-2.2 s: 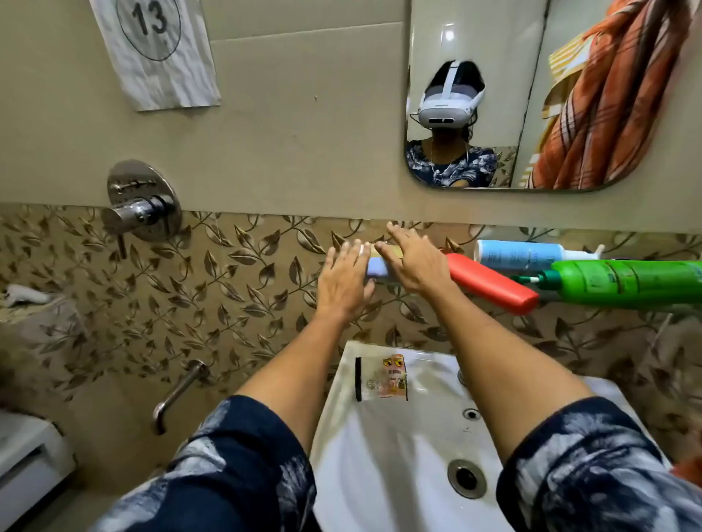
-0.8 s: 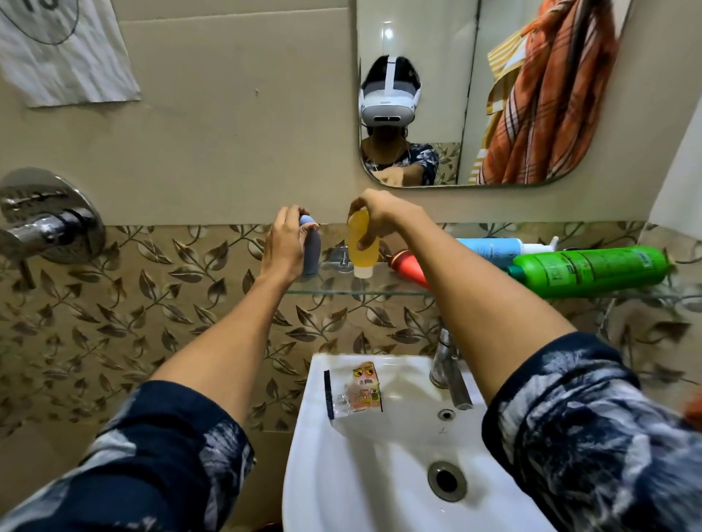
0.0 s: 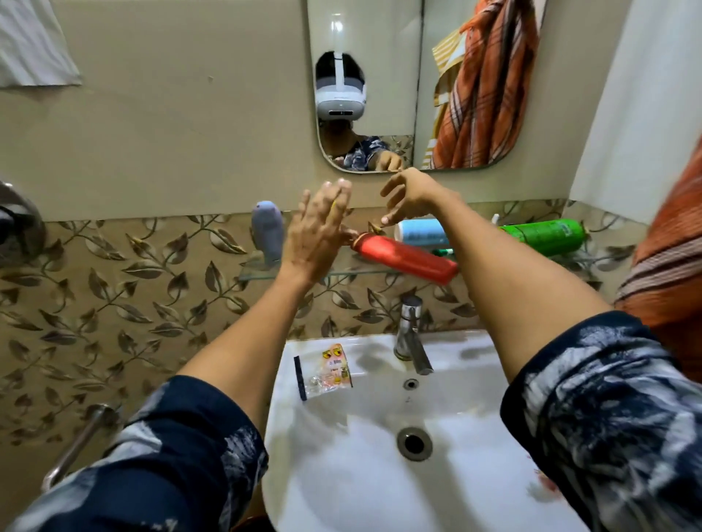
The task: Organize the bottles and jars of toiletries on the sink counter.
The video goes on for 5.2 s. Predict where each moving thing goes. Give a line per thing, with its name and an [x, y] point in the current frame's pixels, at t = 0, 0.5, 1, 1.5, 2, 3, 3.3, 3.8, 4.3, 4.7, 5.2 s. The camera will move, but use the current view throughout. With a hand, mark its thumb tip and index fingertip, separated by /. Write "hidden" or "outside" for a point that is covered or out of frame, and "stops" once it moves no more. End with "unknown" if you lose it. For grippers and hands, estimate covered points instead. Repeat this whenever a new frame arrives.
red shampoo bottle: [405, 259] [426, 252] [426, 238] [385, 196] [383, 198] stops
light blue pump bottle: [430, 233] [430, 233] [442, 225] [454, 201] [431, 205] stops
large green pump bottle: [529, 239] [529, 239] [529, 239] [529, 239] [529, 239] [529, 239] [528, 243] [522, 245] [534, 191] [509, 187] [507, 182]
left hand: [352, 235]/[343, 189] [400, 283]/[410, 244] [402, 257]/[405, 232] [367, 208]/[362, 196] [370, 207]/[367, 205] [439, 228]/[415, 200] [508, 256]/[490, 206] [495, 265]/[481, 238] [526, 178]/[530, 105] [518, 220]/[485, 164] [506, 240]/[483, 182]
right hand: [384, 227]/[385, 200] [443, 242]/[445, 216] [429, 241]/[421, 214] [435, 216]/[417, 209] [416, 221]/[402, 214] [471, 220]/[448, 212] [525, 232]/[498, 213] [516, 266]/[502, 226] [518, 211]/[509, 187] [511, 186]/[499, 194] [511, 188]/[504, 192]

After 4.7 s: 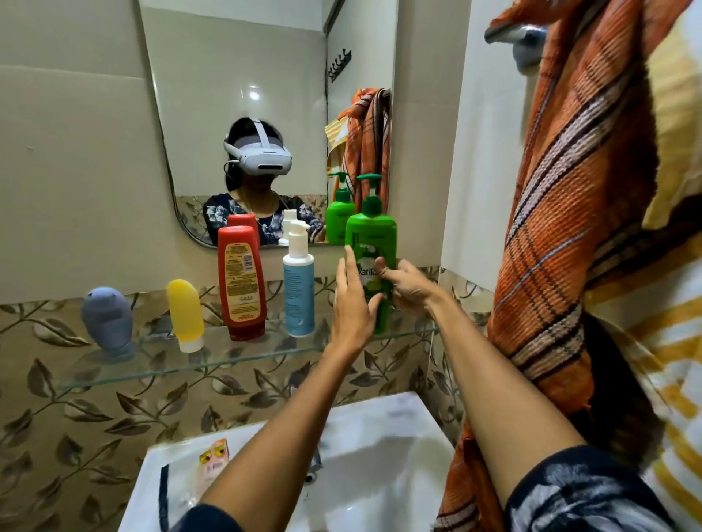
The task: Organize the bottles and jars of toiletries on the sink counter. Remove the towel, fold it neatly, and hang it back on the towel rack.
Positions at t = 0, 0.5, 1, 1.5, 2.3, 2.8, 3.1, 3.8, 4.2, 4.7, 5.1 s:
orange plaid towel: [559, 241] [559, 241] [559, 241] [563, 332] outside hidden hidden hidden hidden hidden hidden
left hand: [381, 294]/[345, 243] [376, 313]/[344, 260] [420, 308]/[382, 272] [495, 354]/[532, 355] outside unknown
right hand: [372, 262]/[366, 268] [374, 263]/[372, 266] [394, 264]/[403, 246] [432, 275]/[418, 248] [478, 460]/[472, 466] unknown

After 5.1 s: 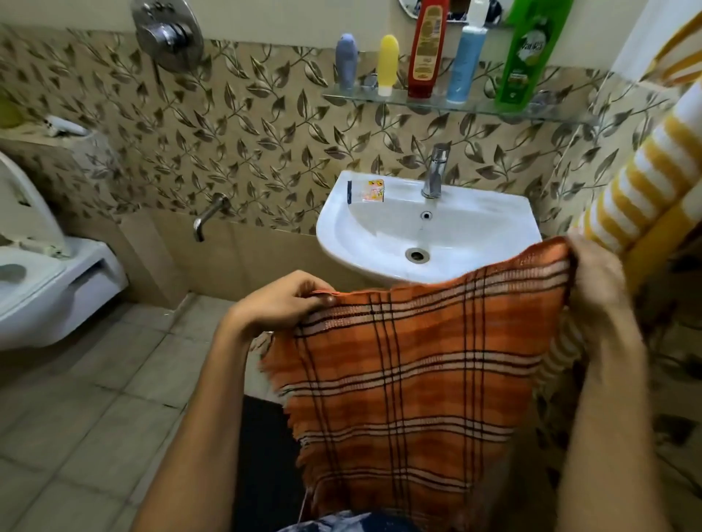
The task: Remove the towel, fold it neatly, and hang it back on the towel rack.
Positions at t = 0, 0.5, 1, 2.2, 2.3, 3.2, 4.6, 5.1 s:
orange plaid towel: [422, 378] [341, 416] [335, 415] [351, 400] [347, 390] [337, 403] [331, 387] [338, 400]
left hand: [338, 299]/[342, 322] [366, 295]/[376, 308] [304, 309]/[338, 327] [334, 288]/[337, 301] [328, 272]/[336, 283] [325, 299]/[288, 318] [327, 327]/[313, 301] [345, 310]/[338, 317]
right hand: [570, 223]/[551, 239] [349, 331]/[351, 329] [349, 353]/[343, 355] [324, 315]/[322, 316] [325, 321]/[324, 316] [355, 296]/[368, 323] [327, 323]/[339, 344] [343, 305]/[339, 340]

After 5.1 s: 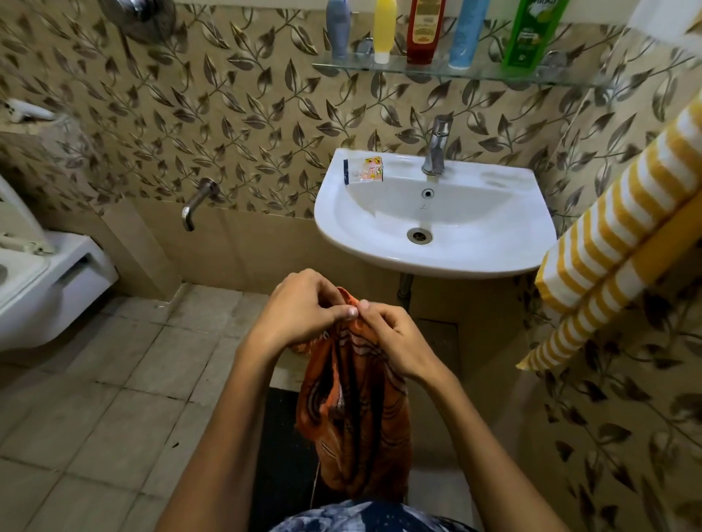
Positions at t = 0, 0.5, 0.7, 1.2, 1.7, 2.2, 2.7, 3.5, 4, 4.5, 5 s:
orange plaid towel: [356, 400] [342, 377] [345, 375] [363, 423] [344, 393] [344, 383] [365, 414] [342, 388] [363, 405] [361, 405] [356, 397]
left hand: [358, 305]/[350, 312] [294, 255]/[291, 264] [295, 275]/[271, 296] [342, 317]/[338, 336] [290, 288]/[288, 309] [317, 325]/[316, 331] [330, 300]/[327, 322] [325, 313]/[321, 334] [313, 296]/[324, 313] [358, 314]/[336, 343] [304, 295]/[304, 311]
right hand: [355, 300]/[352, 336] [354, 325]/[365, 354] [365, 305]/[372, 336] [334, 330]/[336, 332] [354, 347]/[376, 375] [373, 299]/[373, 329] [339, 336]/[350, 354] [357, 317]/[358, 331] [345, 349]/[364, 362] [346, 342]/[349, 343] [364, 347]/[389, 366]

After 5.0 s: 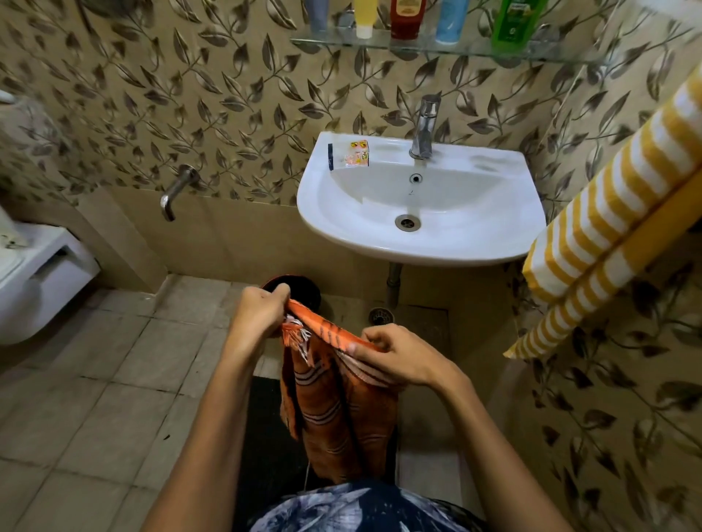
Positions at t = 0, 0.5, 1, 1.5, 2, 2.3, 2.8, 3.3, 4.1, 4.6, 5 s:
orange plaid towel: [338, 395] [343, 403] [343, 397] [343, 405] [342, 416] [342, 404] [338, 410] [344, 415] [344, 427] [346, 429] [331, 438]
left hand: [284, 290]/[283, 307] [333, 301]/[325, 343] [291, 294]/[290, 312] [334, 305]/[330, 343] [327, 333]/[323, 346] [299, 319]/[297, 335] [352, 326]/[346, 357] [346, 364]/[359, 348] [349, 351]/[361, 349] [316, 394]/[356, 368] [285, 380]/[333, 390]
right hand: [345, 344]/[371, 362] [340, 317]/[357, 340] [341, 357]/[359, 361] [338, 332]/[341, 344] [329, 357]/[343, 356] [357, 347]/[374, 359] [359, 348]/[343, 340] [357, 335]/[356, 327] [342, 357]/[351, 358] [358, 404]/[348, 386] [355, 413]/[331, 407]

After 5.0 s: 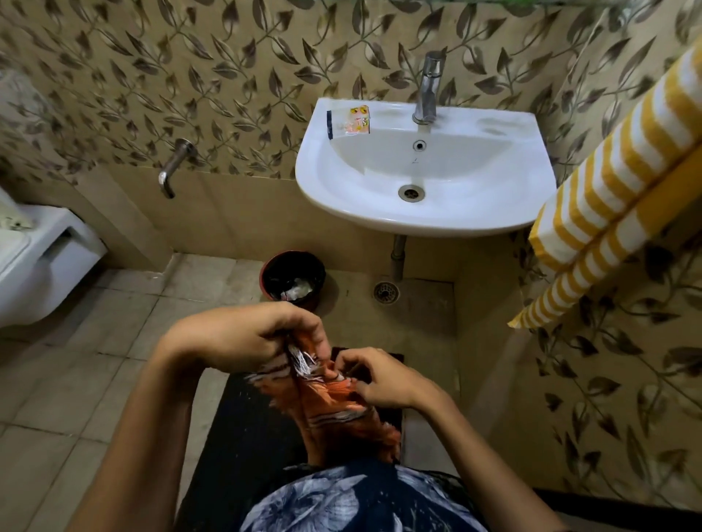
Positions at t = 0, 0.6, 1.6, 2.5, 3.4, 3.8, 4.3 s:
orange plaid towel: [332, 406] [299, 345] [251, 356] [264, 333] [294, 395] [300, 364] [313, 355]
left hand: [284, 351]/[332, 360] [230, 293]/[250, 294] [199, 262]/[266, 225] [211, 259]/[245, 254] [254, 305]/[292, 321] [235, 313]/[256, 313] [282, 306]/[290, 300]
right hand: [357, 382]/[333, 377] [279, 375]/[303, 317] [249, 336]/[238, 317] [263, 322]/[260, 309] [282, 345]/[273, 332] [307, 311]/[311, 318] [298, 311]/[302, 305]

